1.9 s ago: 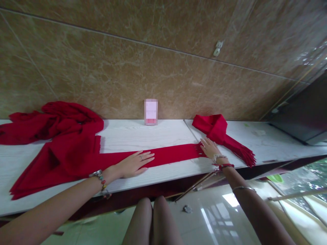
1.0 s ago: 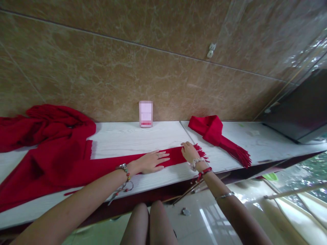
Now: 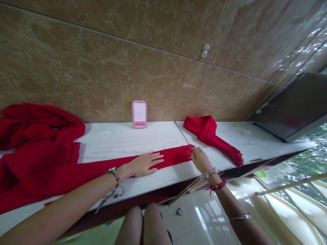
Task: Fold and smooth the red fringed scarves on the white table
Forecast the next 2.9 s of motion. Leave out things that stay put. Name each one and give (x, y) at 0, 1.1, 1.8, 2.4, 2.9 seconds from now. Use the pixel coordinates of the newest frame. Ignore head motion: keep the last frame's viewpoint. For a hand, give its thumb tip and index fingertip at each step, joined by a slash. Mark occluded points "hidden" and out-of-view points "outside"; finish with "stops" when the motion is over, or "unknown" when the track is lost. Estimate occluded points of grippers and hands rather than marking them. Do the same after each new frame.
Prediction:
long red fringed scarf: (100, 171) (97, 170) (106, 158) stops
left hand: (157, 170)/(164, 162) (126, 173)/(136, 164) (130, 163)/(136, 152) (122, 166)/(130, 156) (96, 154)/(105, 144)
right hand: (192, 153)/(188, 150) (168, 151)/(164, 144) (153, 149)/(149, 141) (176, 146)/(173, 140) (130, 160)/(127, 149)

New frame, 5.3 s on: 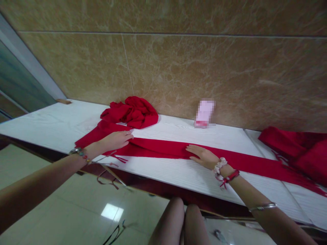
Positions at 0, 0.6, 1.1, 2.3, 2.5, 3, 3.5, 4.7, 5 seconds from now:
long red fringed scarf: (161, 148) (161, 151) (162, 150) (160, 150) (163, 149) (159, 147) (180, 156) (195, 160) (200, 160)
right hand: (191, 157)/(184, 152) (198, 158)/(187, 156) (197, 160)/(186, 155) (222, 163)/(216, 152) (213, 155)/(211, 145) (264, 165)/(260, 157) (242, 173)/(235, 166) (269, 169)/(252, 157) (280, 170)/(259, 158)

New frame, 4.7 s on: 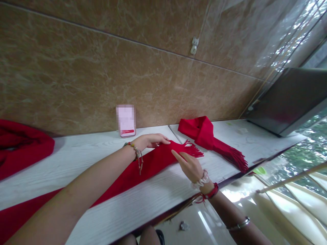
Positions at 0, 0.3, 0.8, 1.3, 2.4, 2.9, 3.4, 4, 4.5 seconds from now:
long red fringed scarf: (115, 187) (116, 188) (111, 189) (106, 188) (84, 200) (67, 197) (63, 197) (69, 194) (68, 193)
left hand: (170, 146)/(170, 145) (172, 142)/(171, 140) (174, 137)/(171, 130) (160, 145)/(158, 146) (152, 158)/(157, 145) (157, 168)/(153, 150) (137, 182)/(156, 166) (156, 178)/(162, 166) (148, 174)/(153, 166)
right hand: (181, 158)/(170, 152) (184, 157)/(172, 153) (175, 146)/(175, 144) (177, 144)/(178, 144) (179, 142)/(180, 139) (178, 153)/(178, 150) (180, 153)/(179, 152) (168, 158)/(163, 151) (167, 152)/(163, 145)

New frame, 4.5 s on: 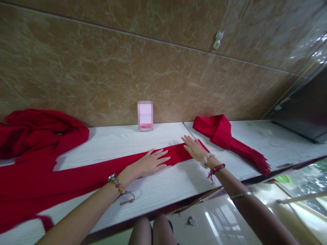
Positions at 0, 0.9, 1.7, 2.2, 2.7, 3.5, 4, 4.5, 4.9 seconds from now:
long red fringed scarf: (102, 173) (106, 171) (106, 171) (104, 173) (117, 164) (113, 166) (109, 167) (109, 165) (104, 165)
left hand: (165, 166)/(169, 159) (159, 166)/(167, 160) (135, 165)/(143, 156) (90, 194)/(106, 172) (103, 176)/(114, 163) (62, 185)/(93, 176) (58, 192)/(86, 184) (129, 177)/(139, 166) (138, 163)/(144, 156)
right hand: (182, 148)/(179, 140) (177, 155)/(173, 147) (154, 168)/(150, 159) (148, 171)/(139, 166) (161, 161)/(154, 155) (153, 159)/(145, 160) (155, 163)/(146, 163) (154, 162)/(147, 157) (155, 161)/(150, 153)

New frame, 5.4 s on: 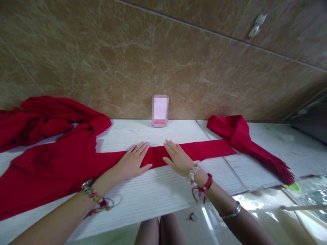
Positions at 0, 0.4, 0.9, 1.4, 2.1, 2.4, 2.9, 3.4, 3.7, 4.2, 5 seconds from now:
long red fringed scarf: (115, 161) (115, 161) (116, 162) (116, 162) (123, 162) (125, 162) (135, 157) (154, 147) (181, 151) (178, 158) (168, 151)
left hand: (150, 165)/(149, 147) (150, 165)/(148, 147) (150, 165)/(151, 149) (150, 166)/(150, 149) (132, 161)/(136, 150) (149, 152)/(149, 150) (156, 147)/(153, 148) (196, 114)/(196, 115) (222, 122)/(226, 123) (226, 139)/(222, 136) (194, 151)/(204, 147)
right hand: (164, 158)/(163, 146) (195, 151)/(192, 142) (173, 159)/(169, 147) (176, 156)/(173, 145) (160, 165)/(155, 157) (159, 163)/(157, 164) (162, 156)/(160, 155) (208, 131)/(198, 121) (243, 136)/(231, 126) (233, 151)/(225, 142) (231, 150)/(223, 143)

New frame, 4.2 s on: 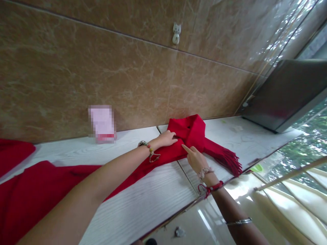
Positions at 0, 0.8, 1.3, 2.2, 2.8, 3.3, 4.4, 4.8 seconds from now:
long red fringed scarf: (130, 176) (114, 171) (112, 169) (109, 170) (109, 175) (106, 178) (114, 181) (95, 188)
left hand: (179, 142)/(178, 140) (144, 165)/(158, 157) (154, 167)/(165, 153) (140, 170)/(155, 164) (160, 166)/(162, 154) (158, 170)/(156, 153) (105, 196)/(103, 169) (19, 207)/(10, 186)
right hand: (189, 154)/(181, 145) (188, 153)/(180, 146) (185, 152)/(178, 146) (185, 158)/(176, 153) (169, 157)/(167, 148) (175, 156)/(173, 148) (160, 164)/(157, 155) (143, 163)/(140, 152)

